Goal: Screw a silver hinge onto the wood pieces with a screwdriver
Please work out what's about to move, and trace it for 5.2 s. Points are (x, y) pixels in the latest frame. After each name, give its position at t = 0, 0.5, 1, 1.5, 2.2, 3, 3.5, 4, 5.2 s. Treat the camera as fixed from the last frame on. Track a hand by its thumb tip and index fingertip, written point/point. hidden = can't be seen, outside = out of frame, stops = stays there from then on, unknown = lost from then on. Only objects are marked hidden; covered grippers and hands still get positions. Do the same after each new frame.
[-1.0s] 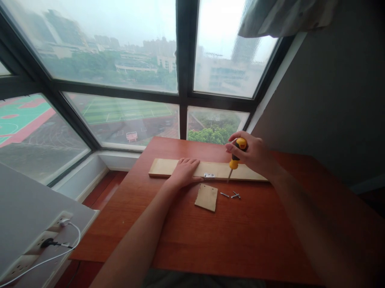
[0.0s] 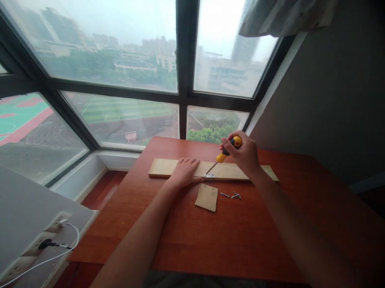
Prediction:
yellow and black screwdriver: (223, 155) (214, 156) (211, 154) stops
left hand: (203, 180)/(202, 164) (203, 181)/(202, 164) (203, 180)/(202, 163) (203, 180)/(202, 163) (203, 180)/(202, 163) (205, 175)/(206, 175) stops
right hand: (222, 139)/(228, 141) (217, 152)/(207, 141) (214, 148)/(206, 141) (212, 147)/(208, 138) (209, 142)/(213, 140) (213, 146)/(207, 137) (210, 144)/(208, 137) (210, 141)/(211, 138) (216, 145)/(210, 138)

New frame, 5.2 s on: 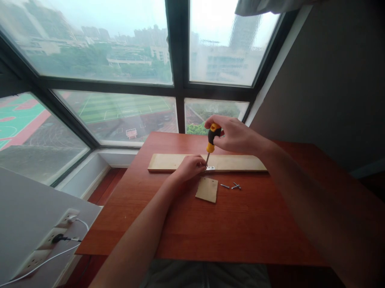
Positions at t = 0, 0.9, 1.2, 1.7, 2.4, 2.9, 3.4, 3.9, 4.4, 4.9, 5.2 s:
yellow and black screwdriver: (211, 145) (224, 140) (238, 141) (254, 163) (248, 164) (246, 164) (244, 165) (246, 165) (245, 166) stops
silver hinge: (210, 169) (208, 170) (209, 168) (214, 167) (216, 174) (215, 179) (213, 174) (214, 176) (217, 179) stops
left hand: (204, 168)/(206, 169) (206, 167)/(206, 167) (205, 164)/(205, 164) (211, 163)/(209, 163) (215, 169)/(215, 170) (213, 174)/(214, 173) (212, 172)/(213, 172) (213, 173)/(214, 173) (212, 174)/(214, 174) (211, 175)/(213, 177) (211, 176)/(213, 179)
right hand: (213, 137)/(207, 130) (229, 128)/(229, 125) (251, 131)/(251, 133) (268, 152)/(265, 157) (265, 152)/(263, 158) (262, 152)/(260, 159) (258, 152)/(257, 160) (262, 152)/(260, 159) (259, 152)/(259, 159) (260, 153)/(259, 159) (258, 153)/(256, 158)

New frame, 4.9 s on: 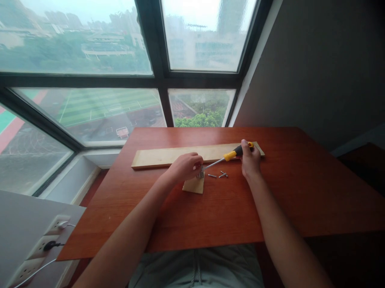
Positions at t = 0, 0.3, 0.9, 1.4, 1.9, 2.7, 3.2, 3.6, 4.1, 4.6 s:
yellow and black screwdriver: (230, 155) (229, 156) (227, 157) (227, 156) (228, 156) (247, 153) (241, 150) (224, 150) stops
left hand: (198, 167)/(200, 169) (198, 168)/(200, 171) (199, 168)/(199, 172) (200, 167)/(201, 171) (201, 167)/(198, 170) (215, 171)/(216, 172) (197, 162)/(200, 160) (201, 186)/(207, 176) (202, 185)/(208, 172) (188, 161)/(187, 150)
right hand: (244, 141)/(244, 147) (242, 141)/(241, 146) (238, 142)/(238, 147) (238, 142)/(237, 146) (239, 141)/(238, 146) (264, 138)/(260, 144) (254, 138)/(253, 146) (234, 148)/(229, 147) (230, 151)/(224, 151) (223, 155)/(222, 152)

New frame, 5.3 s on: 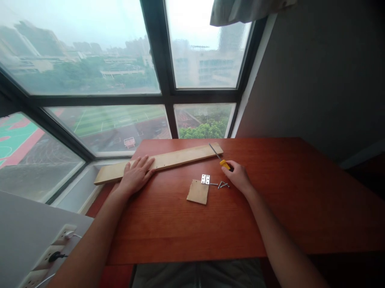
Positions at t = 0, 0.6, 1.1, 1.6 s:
yellow and black screwdriver: (224, 163) (223, 166) (219, 168) (204, 168)
small square wood piece: (198, 192) (194, 188) (180, 186) hidden
left hand: (154, 169)/(156, 160) (231, 191)/(224, 180) (206, 180)/(206, 180) (172, 176)/(173, 178)
right hand: (223, 167)/(223, 164) (224, 169)/(223, 166) (219, 172)/(219, 170) (204, 172)/(204, 167)

